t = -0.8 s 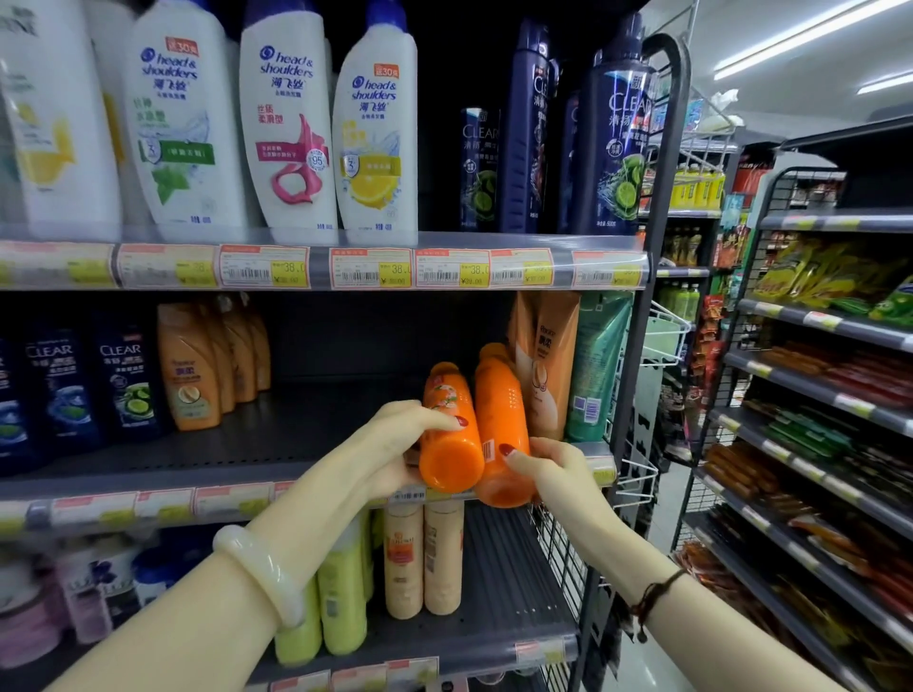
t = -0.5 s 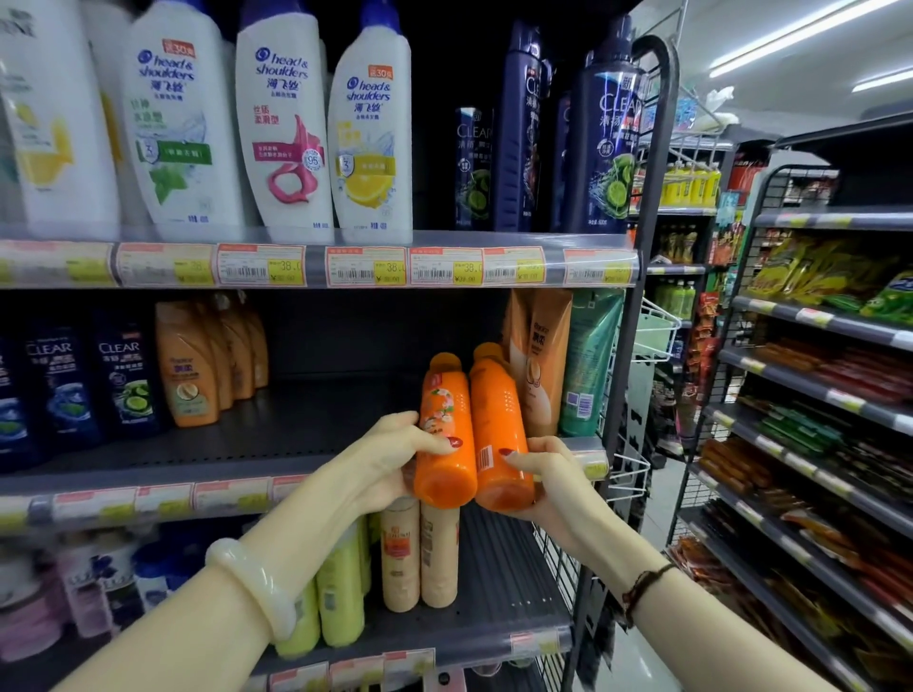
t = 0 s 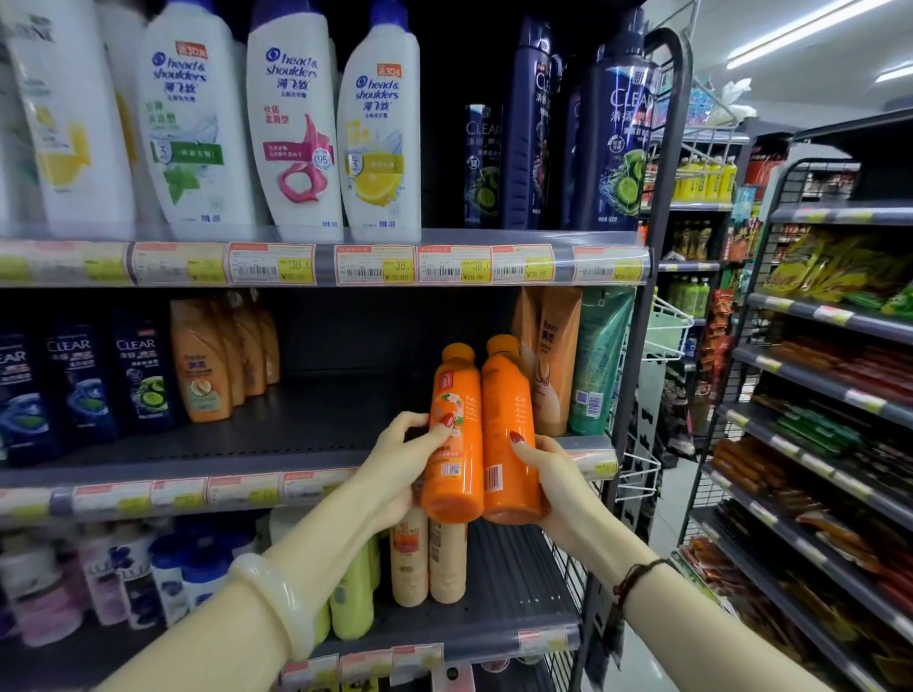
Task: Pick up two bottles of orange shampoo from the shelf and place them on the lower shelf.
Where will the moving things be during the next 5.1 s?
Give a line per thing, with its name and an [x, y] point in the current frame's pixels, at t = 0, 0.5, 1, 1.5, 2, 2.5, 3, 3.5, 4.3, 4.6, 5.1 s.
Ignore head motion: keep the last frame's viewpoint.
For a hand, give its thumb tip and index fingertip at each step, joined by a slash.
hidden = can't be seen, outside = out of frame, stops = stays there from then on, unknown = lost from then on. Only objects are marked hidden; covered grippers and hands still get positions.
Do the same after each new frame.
orange shampoo bottle with picture label: [454, 435] [450, 435] [432, 441] [452, 496] [488, 557] [503, 548] [503, 542] [504, 541] [502, 532] stops
plain orange shampoo bottle: [508, 431] [507, 435] [494, 439] [517, 505] [542, 554] [548, 547] [544, 540] [543, 538] [540, 528] stops
left hand: [454, 425]/[441, 415] [453, 464]/[452, 432] [446, 481]/[445, 422] [463, 541]/[460, 461] [500, 601]/[486, 533] [519, 585]/[492, 525] [522, 568]/[489, 521] [512, 571]/[487, 530] [509, 558]/[487, 523] [473, 587]/[458, 556] [411, 592]/[400, 552]
right hand: [507, 440]/[514, 435] [496, 451]/[501, 433] [492, 482]/[488, 420] [512, 561]/[505, 488] [540, 599]/[532, 528] [540, 587]/[545, 530] [537, 569]/[548, 524] [539, 566]/[550, 537] [542, 551]/[543, 535] [531, 597]/[539, 587] [469, 584]/[470, 557]

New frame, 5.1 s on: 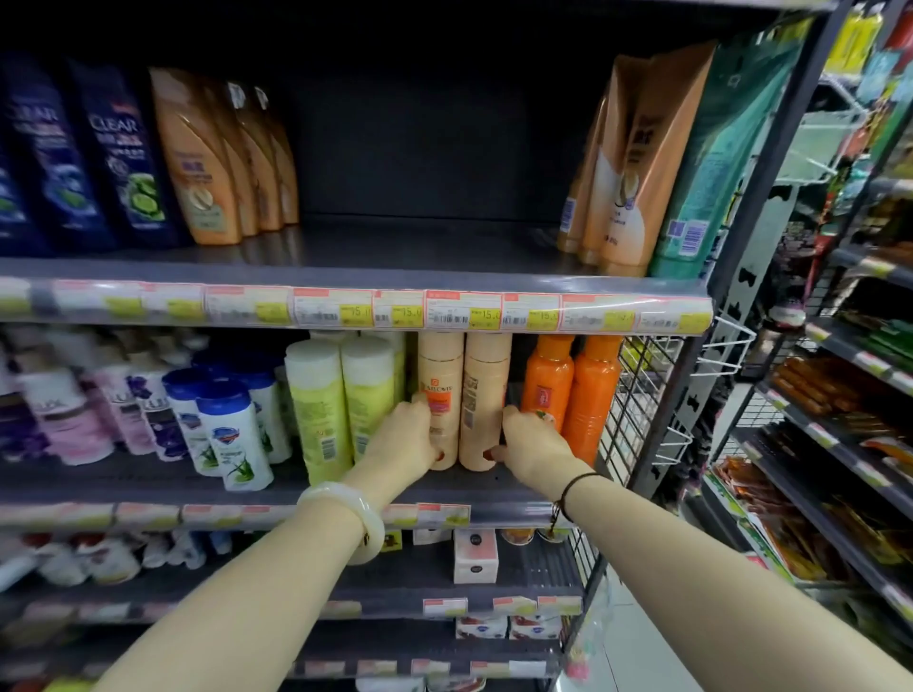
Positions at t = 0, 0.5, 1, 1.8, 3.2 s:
left hand: [440, 450]/[429, 412] [453, 440]/[420, 386] [446, 416]/[424, 386] [441, 434]/[425, 408] [327, 436]/[314, 406]
right hand: [504, 450]/[506, 424] [476, 437]/[506, 400] [477, 423]/[503, 389] [483, 434]/[496, 417] [365, 436]/[395, 403]

